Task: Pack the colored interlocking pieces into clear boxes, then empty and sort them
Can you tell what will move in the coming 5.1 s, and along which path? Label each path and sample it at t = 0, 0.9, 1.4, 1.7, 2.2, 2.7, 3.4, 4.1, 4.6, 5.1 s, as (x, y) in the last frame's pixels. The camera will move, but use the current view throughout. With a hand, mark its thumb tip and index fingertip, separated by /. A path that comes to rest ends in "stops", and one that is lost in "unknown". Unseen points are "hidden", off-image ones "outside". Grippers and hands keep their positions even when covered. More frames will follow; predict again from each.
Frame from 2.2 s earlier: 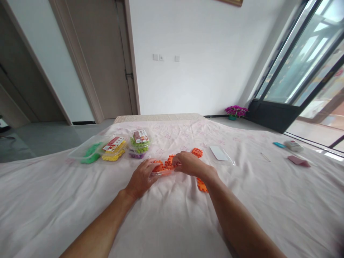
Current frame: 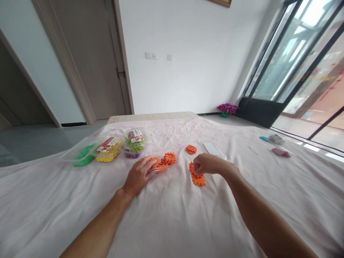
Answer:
solid orange interlocking piece: (199, 181) (196, 180) (159, 151) (157, 155) (156, 154) (157, 156) (157, 155) (160, 153) (158, 156) (157, 156)
right hand: (200, 174)/(198, 174) (200, 182)/(201, 179) (166, 150)/(161, 149) (162, 152)/(159, 152) (160, 150)/(158, 149) (159, 151)/(156, 152) (161, 150)/(157, 152) (164, 149)/(161, 149) (161, 154)/(157, 154) (161, 153)/(157, 153)

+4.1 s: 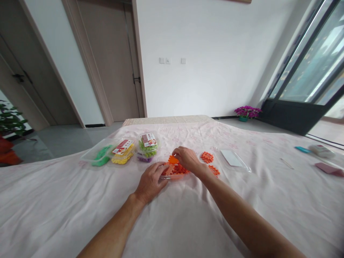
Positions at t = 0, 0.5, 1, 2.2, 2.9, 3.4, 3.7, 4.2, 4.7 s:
right hand: (177, 155)/(173, 156) (174, 161)/(169, 160) (174, 160)/(170, 159) (177, 158)/(174, 159) (175, 156)/(173, 155) (196, 147)/(193, 147) (207, 154)/(208, 151) (205, 159)/(206, 157) (205, 156)/(206, 158)

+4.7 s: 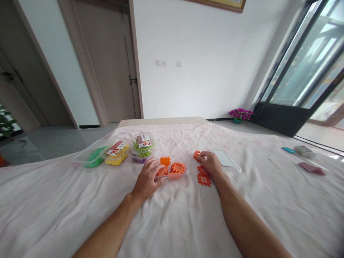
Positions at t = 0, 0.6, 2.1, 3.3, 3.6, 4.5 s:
orange interlocking frame piece: (198, 156) (178, 166) (181, 165) stops
orange interlocking frame piece: (203, 171) hidden hidden (169, 161) (165, 168) (166, 169)
left hand: (164, 176)/(164, 167) (166, 177)/(163, 166) (164, 177)/(164, 166) (164, 177)/(160, 157) (165, 179)/(162, 158) (167, 178)/(169, 169)
right hand: (198, 156)/(199, 158) (182, 169)/(178, 161) unknown

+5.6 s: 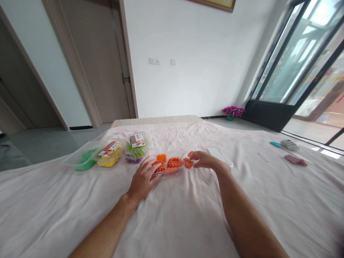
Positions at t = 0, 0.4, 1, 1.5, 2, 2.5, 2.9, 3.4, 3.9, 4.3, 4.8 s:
orange interlocking lattice piece: (189, 163) (188, 161) (188, 166) (184, 153) (175, 160) stops
solid orange interlocking piece: (191, 153) (191, 153) (191, 153) (191, 153) (191, 153) (192, 154) (192, 154) (187, 147) (158, 163) (160, 167) (159, 166)
left hand: (159, 174)/(161, 164) (159, 174)/(161, 164) (159, 175)/(162, 164) (159, 174)/(161, 164) (159, 174)/(161, 164) (159, 174)/(161, 164) (158, 174)/(161, 164) (159, 174)/(159, 161) (159, 174)/(155, 158) (160, 175)/(159, 164) (159, 174)/(161, 167)
right hand: (195, 167)/(191, 161) (189, 165)/(189, 160) (191, 173)/(185, 161) (185, 157)/(181, 149) (178, 164)/(171, 161) (185, 156)/(178, 153) (195, 157)/(193, 151) (186, 151)/(185, 144) (163, 168)/(155, 156) (163, 167)/(156, 159) (198, 153)/(202, 146)

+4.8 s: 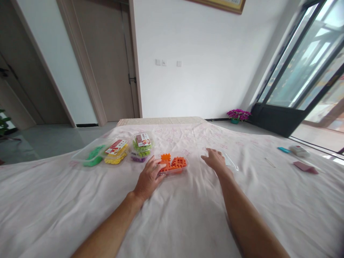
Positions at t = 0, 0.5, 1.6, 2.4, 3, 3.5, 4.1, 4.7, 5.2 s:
clear plastic box for orange pieces: (173, 168) (173, 167) (173, 168) (176, 173) (178, 176) (178, 175) (178, 176) (179, 175) (174, 164)
clear lid with red and white label: (226, 160) (225, 159) (209, 144) (179, 167) (180, 168) (179, 168) (180, 169) (180, 168) (175, 158)
left hand: (164, 174)/(167, 167) (163, 174)/(164, 162) (163, 174)/(163, 163) (163, 179)/(161, 158) (163, 167)/(159, 160) (164, 168)/(161, 165) (164, 169)/(160, 165) (164, 167)/(161, 164) (170, 179)/(176, 164)
right hand: (203, 156)/(207, 149) (215, 160)/(220, 159) (219, 141)/(216, 142) (186, 153)/(188, 159) stops

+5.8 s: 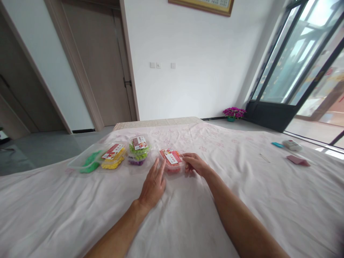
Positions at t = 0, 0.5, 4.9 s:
clear plastic box for orange pieces: (172, 164) (196, 152) (199, 152)
clear lid with red and white label: (171, 158) (196, 147) (199, 147)
clear box of purple pieces: (137, 161) (137, 161) (147, 156)
left hand: (162, 179)/(166, 161) (159, 174)/(161, 164) (153, 158)/(146, 146)
right hand: (183, 158)/(180, 159) (194, 152)/(192, 153) (203, 155)/(205, 157)

